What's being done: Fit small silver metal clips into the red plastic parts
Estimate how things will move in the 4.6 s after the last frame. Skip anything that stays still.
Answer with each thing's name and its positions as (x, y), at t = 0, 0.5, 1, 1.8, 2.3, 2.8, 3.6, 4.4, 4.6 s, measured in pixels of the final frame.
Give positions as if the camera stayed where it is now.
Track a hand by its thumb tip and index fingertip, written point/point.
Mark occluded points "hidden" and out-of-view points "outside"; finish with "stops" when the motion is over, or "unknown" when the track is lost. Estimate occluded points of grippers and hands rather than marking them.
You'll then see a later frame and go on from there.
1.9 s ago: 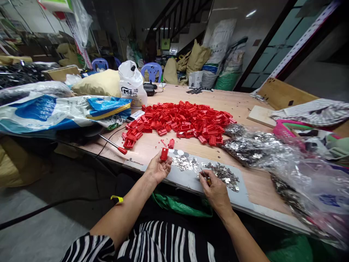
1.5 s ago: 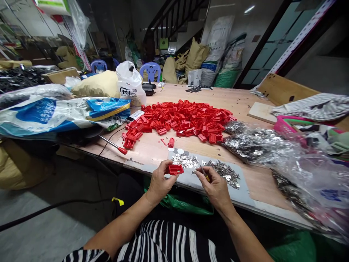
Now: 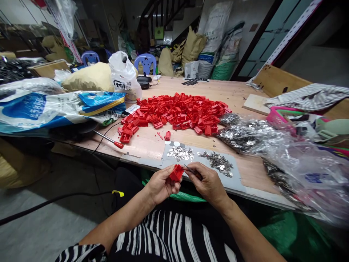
red plastic part: (177, 174) (180, 177) (179, 176) (181, 179) (185, 176) (184, 177) (177, 171) stops
small yellow-handled screwdriver: (192, 171) (194, 174) (195, 175) (196, 172) (200, 175) (199, 176) (202, 161) (193, 167) (191, 170)
left hand: (175, 166)/(179, 170) (179, 167)/(183, 174) (179, 168)/(183, 168) (182, 169)/(184, 171) (185, 170)/(189, 171) (190, 184)/(188, 172) (181, 174)/(179, 167) (178, 173)/(179, 161) (180, 174)/(180, 163)
right hand: (188, 171)/(185, 171) (188, 173)/(184, 175) (187, 172)/(185, 177) (186, 174)/(191, 175) (191, 175)/(195, 177) (190, 175)/(189, 171) (196, 162)/(197, 163) (185, 166)/(188, 163) (182, 170)/(185, 166)

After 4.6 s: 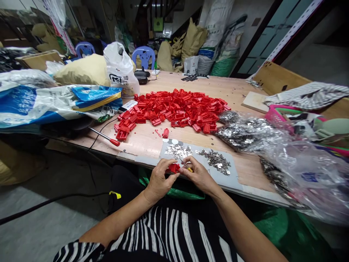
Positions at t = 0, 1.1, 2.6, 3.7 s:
left hand: (177, 173)/(178, 161) (175, 168)/(179, 158) (172, 167)/(171, 167) (173, 171)/(176, 172)
right hand: (180, 168)/(183, 164) (184, 171)/(181, 169) (186, 176)/(179, 164) (186, 177)/(179, 171)

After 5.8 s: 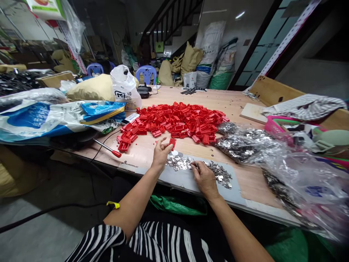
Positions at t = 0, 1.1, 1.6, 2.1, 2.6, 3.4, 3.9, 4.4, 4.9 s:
red plastic part: (172, 143) (172, 176) (175, 180) (176, 182) (179, 191) (171, 180) (168, 178) (167, 174) (171, 177)
small yellow-handled screwdriver: (196, 167) (191, 180) (190, 180) (194, 181) (192, 187) (198, 171) (195, 164) (194, 172) (187, 183)
left hand: (172, 144)/(167, 137) (179, 181)/(177, 169) (180, 184)/(179, 173) (180, 186)/(180, 175) (185, 196)/(186, 185) (177, 185)/(171, 175) (174, 184)/(168, 173) (172, 177)/(169, 165) (175, 177)/(175, 164)
right hand: (193, 165)/(192, 165) (185, 179)/(183, 179) (183, 179)/(180, 181) (183, 179)/(186, 180) (184, 188)/(187, 186) (191, 172)/(190, 172) (192, 165)/(191, 165) (186, 171)/(186, 172) (180, 183)/(178, 187)

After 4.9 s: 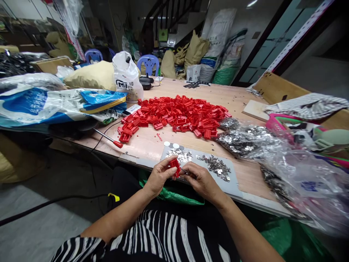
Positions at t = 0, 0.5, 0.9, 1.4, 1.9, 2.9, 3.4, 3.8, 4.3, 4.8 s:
red plastic part: (174, 167) (173, 168) (172, 168) (173, 169) (173, 169) (175, 175) (170, 187) (165, 184) hidden hidden
small yellow-handled screwdriver: (189, 174) (193, 171) (185, 174) (183, 175) (182, 173) hidden hidden (203, 158) (202, 157) (199, 158)
left hand: (177, 169)/(178, 156) (179, 174)/(178, 159) (177, 174)/(180, 164) (177, 174)/(180, 165) (177, 175)/(178, 166) (171, 168)/(176, 170) (171, 178)/(170, 181) (162, 182)/(169, 185) (168, 178)/(170, 184) (154, 147)/(152, 142)
right hand: (182, 175)/(180, 177) (187, 171)/(182, 168) (184, 174)/(180, 172) (184, 175)/(179, 174) (181, 174)/(177, 172) (183, 180)/(176, 169) (190, 171)/(185, 170) (201, 158)/(201, 158) (200, 157)/(201, 158) (197, 159)/(196, 159)

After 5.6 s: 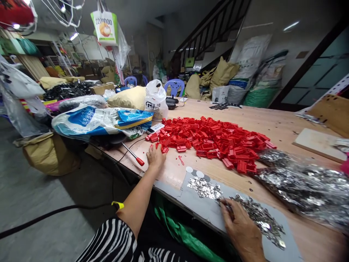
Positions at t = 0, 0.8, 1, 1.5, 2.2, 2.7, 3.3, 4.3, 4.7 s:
red plastic part: hidden hidden hidden hidden (162, 163) (164, 166) (194, 200) (198, 213) (200, 217)
small yellow-handled screwdriver: (228, 209) (230, 208) (230, 208) (230, 207) (230, 206) (234, 208) (246, 212) (221, 219) (224, 223)
left hand: (166, 153)/(162, 145) (169, 137)/(162, 133) (173, 140)/(166, 136) (180, 146)/(176, 140) (162, 167)/(164, 157) (165, 171)/(167, 170) (197, 207)/(191, 193) (202, 218)/(201, 211) (204, 221)/(205, 217)

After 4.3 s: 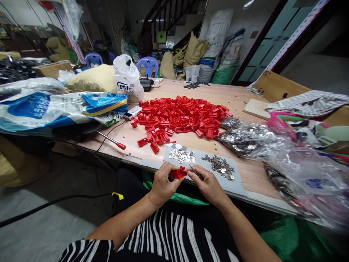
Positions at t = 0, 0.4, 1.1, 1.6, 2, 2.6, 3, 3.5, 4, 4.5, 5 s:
red plastic part: (178, 173) (181, 176) (188, 189) (180, 174) (177, 172) (177, 173) (176, 172) (178, 172) (181, 171) (181, 171) (178, 168)
small yellow-handled screwdriver: (195, 172) (198, 174) (201, 185) (202, 168) (199, 163) (200, 160) (196, 157) (198, 163) (195, 168) (195, 170) (195, 173)
left hand: (182, 175)/(180, 171) (183, 178)/(184, 174) (191, 195)/(188, 185) (184, 179)/(176, 171) (181, 176)/(176, 169) (181, 177)/(177, 170) (180, 176)/(175, 169) (183, 175)/(178, 169) (185, 174)/(181, 169) (185, 175)/(183, 168) (181, 171)/(182, 163)
right hand: (188, 171)/(185, 174) (188, 173)/(191, 174) (194, 188)/(193, 183) (194, 168)/(196, 167) (195, 163)/(196, 164) (199, 161)/(197, 161) (194, 159)/(195, 160) (191, 162)/(192, 165) (188, 167)/(189, 168) (186, 170)/(187, 167) (190, 171)/(189, 170)

